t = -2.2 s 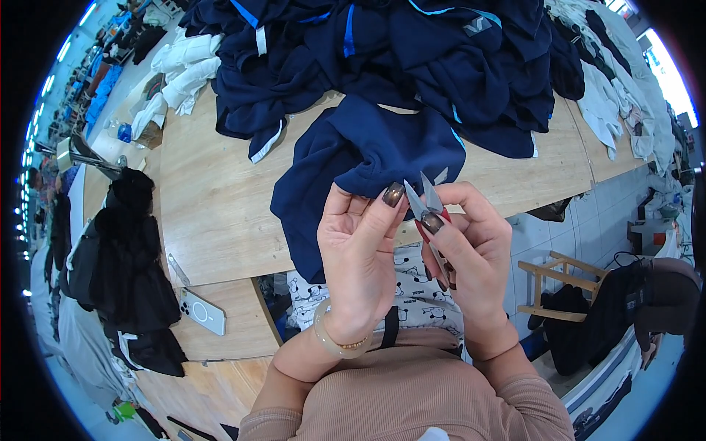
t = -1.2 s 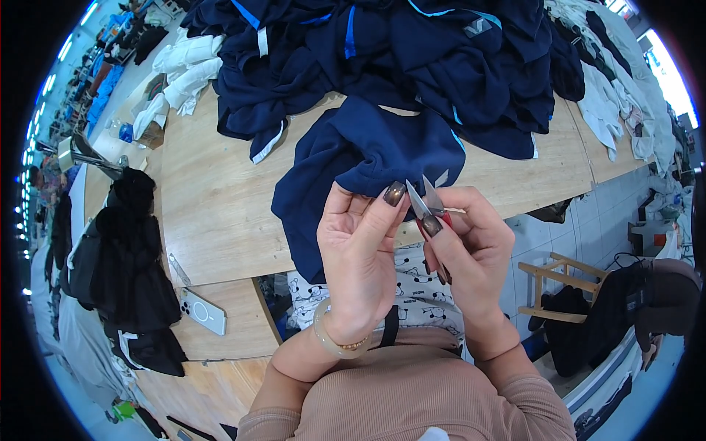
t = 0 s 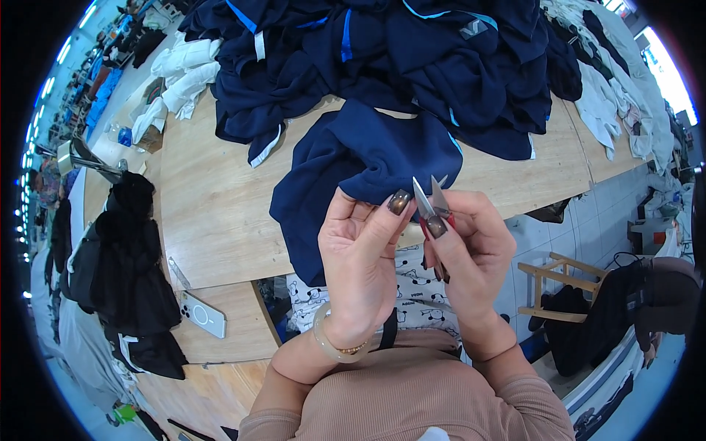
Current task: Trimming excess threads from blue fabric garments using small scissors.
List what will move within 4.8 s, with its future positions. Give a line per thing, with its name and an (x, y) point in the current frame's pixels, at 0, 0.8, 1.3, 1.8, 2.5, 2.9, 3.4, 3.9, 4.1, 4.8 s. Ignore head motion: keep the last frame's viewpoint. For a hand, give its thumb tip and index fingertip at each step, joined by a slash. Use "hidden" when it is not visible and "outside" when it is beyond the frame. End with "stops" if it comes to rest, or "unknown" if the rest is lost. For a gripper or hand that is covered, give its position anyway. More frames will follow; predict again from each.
right hand: (432, 226)/(431, 197) (444, 233)/(438, 206) (433, 229)/(426, 211) (433, 228)/(424, 211) (437, 229)/(436, 201) (443, 236)/(436, 213) (435, 235)/(430, 212) (436, 235)/(428, 209) (437, 227)/(427, 210) (434, 237)/(428, 207)

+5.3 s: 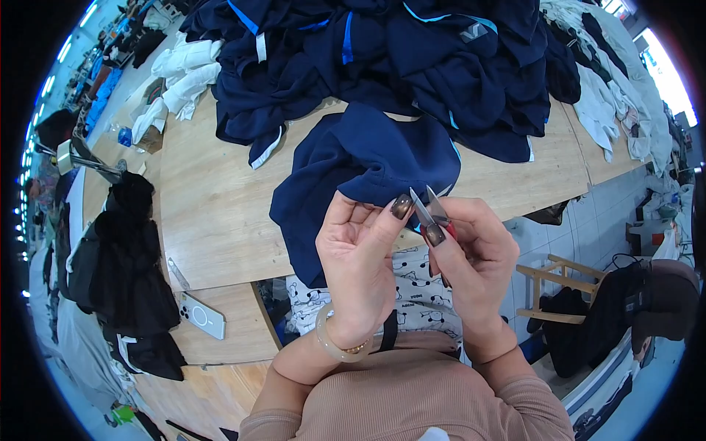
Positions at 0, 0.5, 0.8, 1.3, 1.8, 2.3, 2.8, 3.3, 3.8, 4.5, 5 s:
red-handled thread snips: (438, 229) (450, 223) (452, 223) (471, 223) (441, 234) (440, 231) (441, 231) (447, 231) (497, 198) (470, 191) (469, 184)
right hand: (432, 236)/(429, 208) (445, 231)/(442, 198) (444, 233)/(445, 198) (470, 227)/(468, 197) (441, 231)/(431, 214) (439, 233)/(430, 213) (434, 236)/(431, 210) (443, 237)/(441, 206) (516, 193)/(500, 165) (453, 204)/(473, 173) (453, 195)/(473, 163)

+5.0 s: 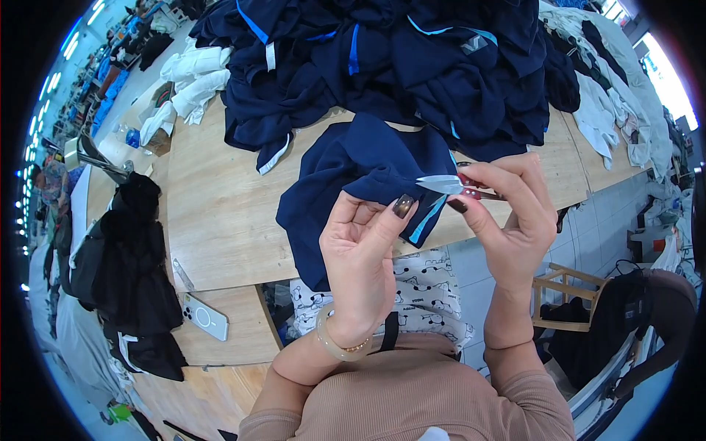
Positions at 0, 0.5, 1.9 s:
navy garment with light blue stripe: (363, 174) (365, 176) (307, 191)
red-handled thread snips: (468, 190) (517, 158) (469, 183)
left hand: (401, 204)/(387, 177) (386, 210)/(374, 171) (141, 201)/(155, 180)
right hand: (453, 200)/(472, 170) (484, 131)/(463, 151) (458, 173)/(449, 164)

